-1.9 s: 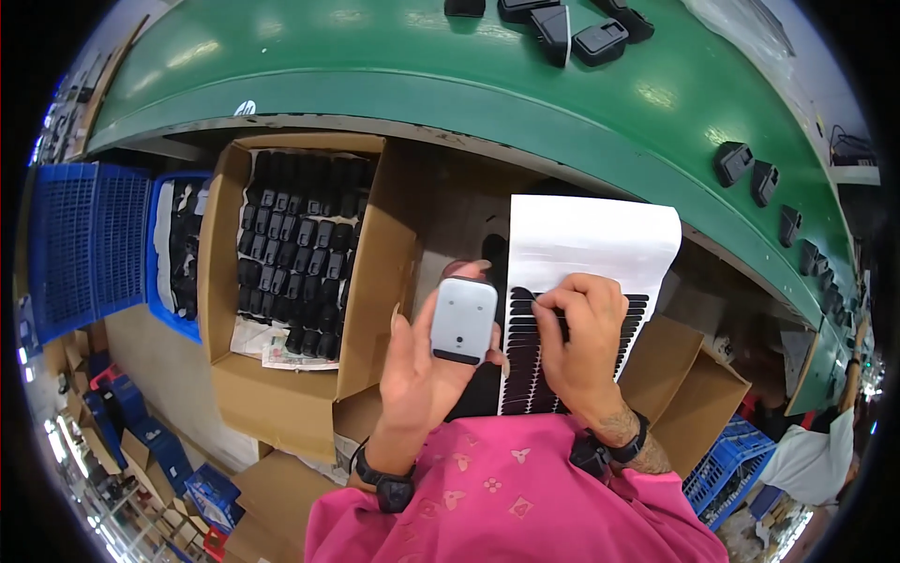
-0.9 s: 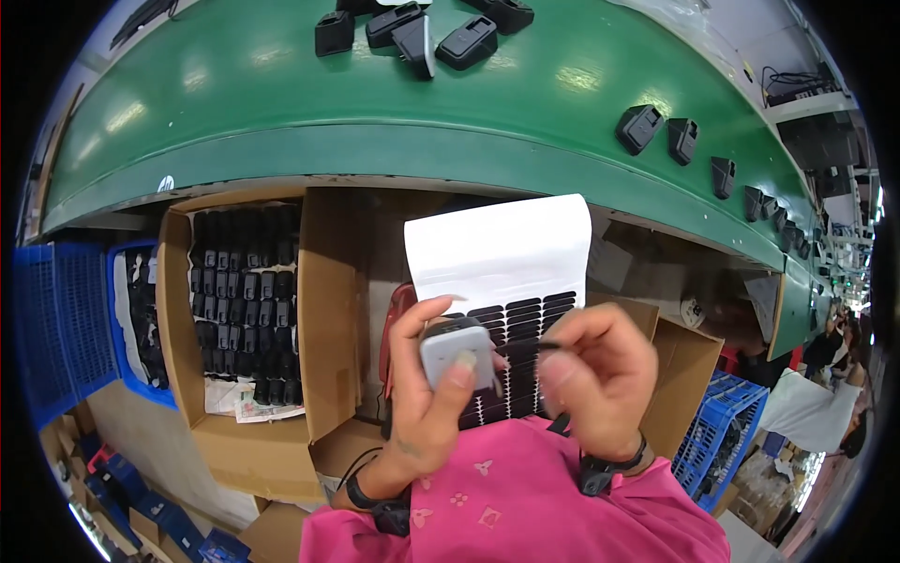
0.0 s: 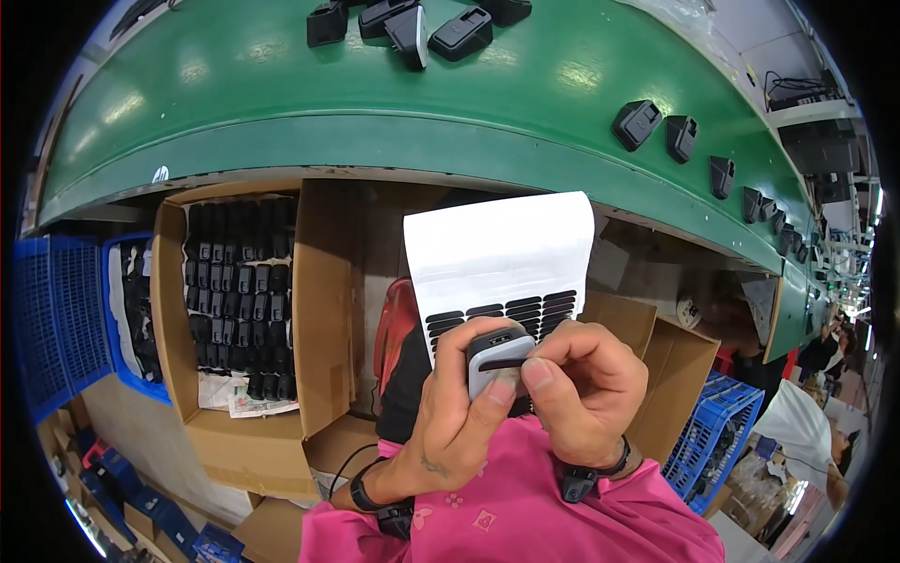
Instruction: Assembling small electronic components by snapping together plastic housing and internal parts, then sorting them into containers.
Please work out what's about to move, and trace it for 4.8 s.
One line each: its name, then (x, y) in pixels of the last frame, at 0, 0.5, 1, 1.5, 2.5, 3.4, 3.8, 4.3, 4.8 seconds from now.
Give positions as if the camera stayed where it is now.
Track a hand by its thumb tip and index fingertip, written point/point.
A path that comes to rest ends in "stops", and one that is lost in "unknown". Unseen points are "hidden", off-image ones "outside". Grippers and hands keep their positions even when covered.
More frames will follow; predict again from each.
black charging dock with silver base: (499, 360) (498, 358) (494, 355) (479, 352) (427, 360) (452, 334) (454, 333) (468, 339) (457, 342)
black adhesive rubber strip: (502, 363) (499, 356) (493, 355) (478, 340) (427, 337) (471, 321) (471, 323) (472, 331) (466, 335)
left hand: (510, 379)/(496, 319) (509, 373)/(496, 320) (507, 374)/(491, 319) (484, 363)/(474, 314) (432, 362)/(434, 316) (463, 346)/(435, 290) (458, 344)/(436, 291) (481, 363)/(461, 302) (469, 361)/(450, 301)
right hand: (531, 362)/(535, 357) (527, 357)/(532, 352) (520, 355)/(528, 349) (526, 324)/(550, 340) (463, 347)/(454, 307) (487, 328)/(487, 312) (488, 324)/(486, 317) (498, 344)/(507, 334) (504, 350)/(512, 345)

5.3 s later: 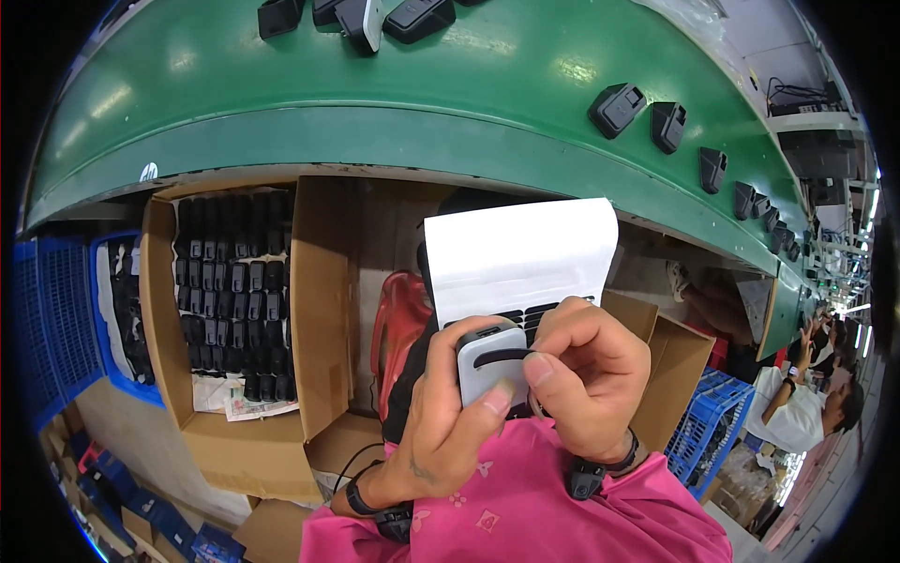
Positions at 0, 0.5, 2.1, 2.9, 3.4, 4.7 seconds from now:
black charging dock with silver base: (492, 363) (474, 403) outside (599, 343) (598, 380) (603, 372)
black adhesive rubber strip: (502, 355) (516, 340) hidden (663, 325) (614, 379) (611, 373)
left hand: (504, 388)/(489, 318) (505, 429)/(496, 342) outside (612, 348)/(592, 289) (611, 398)/(597, 335) (618, 396)/(602, 333)
right hand: (531, 360)/(544, 353) (541, 351)/(551, 340) (629, 190)/(721, 176) (679, 330)/(681, 323) (632, 378)/(637, 370) (624, 371)/(635, 365)

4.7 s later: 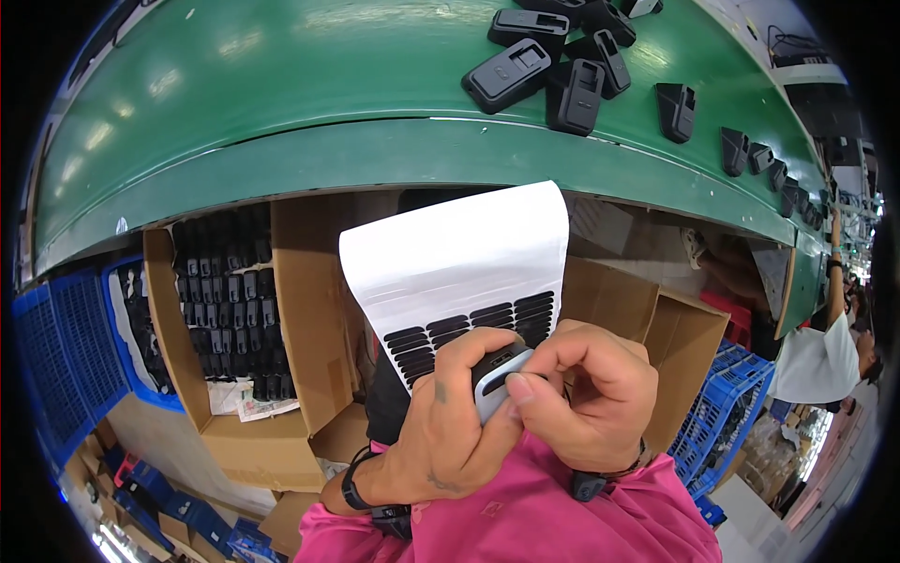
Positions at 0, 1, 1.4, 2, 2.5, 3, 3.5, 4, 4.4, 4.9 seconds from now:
black charging dock with silver base: (501, 377) (474, 350) (496, 397) (513, 399) (503, 392) (299, 359) (267, 396) hidden hidden hidden
black charging dock with silver base: (577, 96) (577, 96) (577, 96) (577, 96) (577, 96) (577, 96) (577, 96) (577, 96) (586, 68) (484, 374)
black adhesive rubber strip: (498, 381) (491, 377) (488, 375) (516, 382) (502, 365) hidden hidden hidden hidden hidden
left hand: (525, 405)/(497, 332) (502, 376)/(495, 316) (481, 399)/(478, 339) (512, 408)/(508, 349) (486, 387)/(506, 340) (294, 369)/(287, 333) (273, 400)/(261, 395) (267, 411)/(259, 406) (231, 371)/(226, 363) (490, 391)/(457, 312)
right hand: (517, 380)/(535, 374) (490, 391)/(500, 375) (574, 387)/(581, 377) (543, 381)/(556, 377) (561, 351)/(566, 353) (641, 240)/(636, 249) (728, 199)/(695, 196) (678, 191)/(684, 225) (567, 81)/(616, 94) (536, 370)/(540, 358)

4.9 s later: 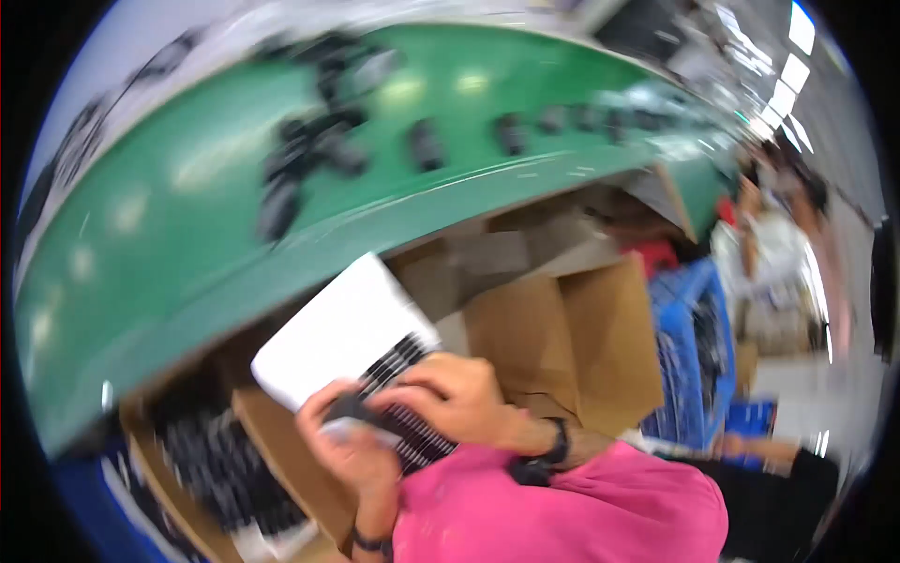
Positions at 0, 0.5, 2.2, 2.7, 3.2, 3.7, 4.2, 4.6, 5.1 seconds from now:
black charging dock with silver base: (357, 419) hidden (394, 425) (393, 424) (395, 423) (399, 425) (389, 422) (383, 434) (331, 467)
black adhesive rubber strip: hidden hidden (388, 429) (389, 428) (390, 425) (392, 426) (381, 413) (369, 429) (350, 491)
left hand: (357, 426)/(329, 390) (331, 408)/(294, 371) (425, 434)/(382, 393) (425, 432)/(383, 391) (427, 431)/(384, 390) (431, 434)/(386, 394) (409, 428)/(372, 390) (383, 442)/(355, 403) (320, 477)/(319, 434)
right hand: (402, 402)/(402, 393) (382, 382)/(390, 340) (407, 416)/(418, 406) (408, 414)/(416, 403) (408, 410)/(415, 400) (410, 411)/(415, 401) (408, 373)/(426, 357) (419, 449)/(410, 420) (389, 395)/(369, 378)

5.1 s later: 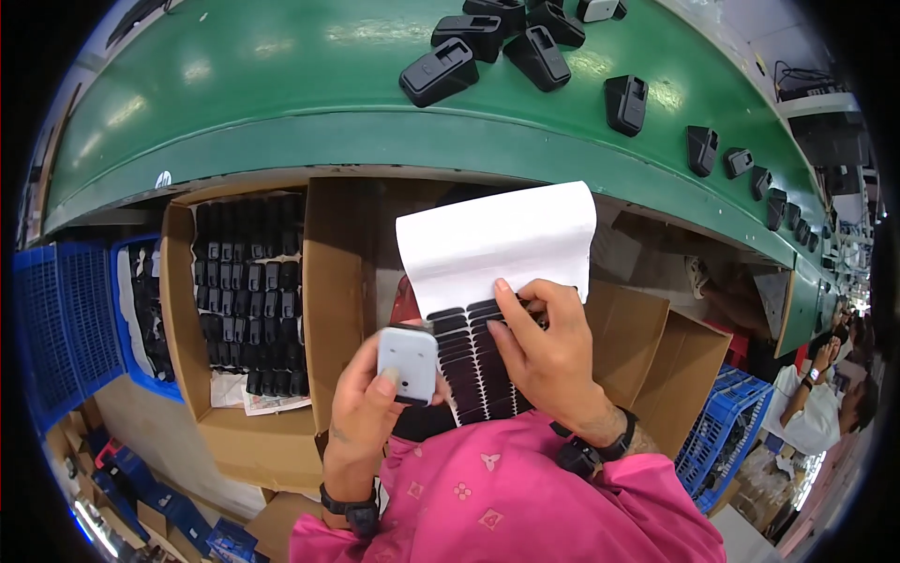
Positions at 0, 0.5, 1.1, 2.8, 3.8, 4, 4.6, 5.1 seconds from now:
black charging dock with silver base: (406, 366) (431, 393) (491, 403) (568, 417) (566, 414) (561, 411) (371, 361) (245, 388)
black adhesive rubber strip: hidden (504, 335) (533, 342) hidden (571, 417) (565, 410) hidden hidden
left hand: (393, 373)/(410, 322) (442, 402)/(449, 343) (508, 414)/(511, 343) (584, 439)/(567, 361) (581, 432)/(565, 365) (580, 426)/(562, 362) (352, 357)/(368, 345) (250, 390)/(239, 391)
right hand: (508, 325)/(507, 297) (534, 342)/(537, 335) (581, 325)/(581, 329) unknown

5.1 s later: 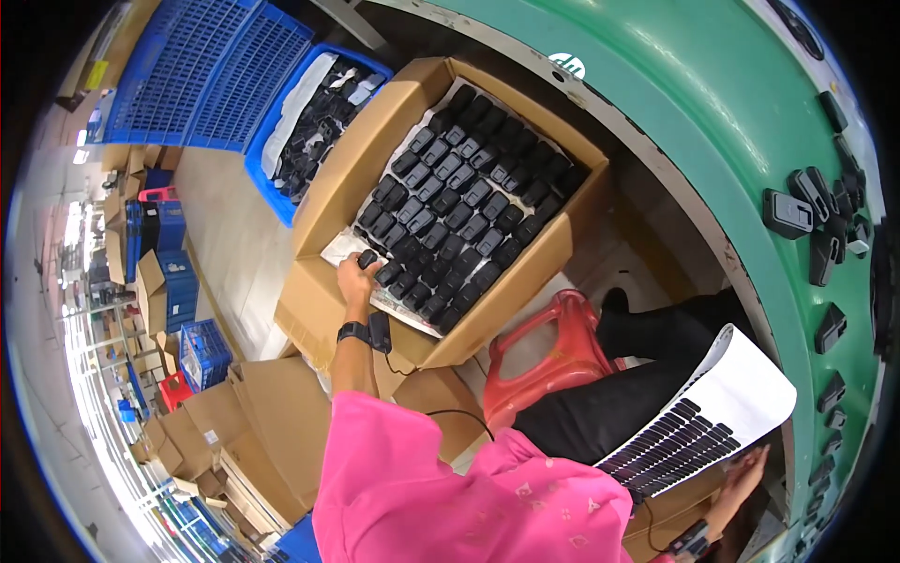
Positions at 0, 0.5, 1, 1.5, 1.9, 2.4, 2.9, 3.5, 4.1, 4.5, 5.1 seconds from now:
black charging dock with silver base: (823, 258) (823, 258) (818, 249) (696, 447) (692, 389) (698, 435) (698, 480) (722, 470) (729, 491) stops
black adhesive rubber strip: hidden hidden hidden hidden hidden hidden hidden (747, 469) (740, 495) (733, 494) (733, 494)
left hand: (371, 265)/(358, 257) (381, 264)/(375, 259) (371, 247)/(363, 236) (703, 479)/(715, 394) (714, 393)/(716, 350) (728, 459)/(725, 389) (730, 490)/(735, 424) (729, 492)/(730, 425) (719, 510)/(738, 465) stops
right hand: (765, 444)/(757, 451) (786, 447)/(782, 445) (814, 260)/(832, 276) (685, 466)/(707, 437) (698, 437)/(719, 429) (718, 468)/(723, 467) (736, 471)/(737, 460) (747, 483)/(746, 482) (746, 508)/(746, 503) (738, 502)/(743, 501) (737, 500)/(743, 500)

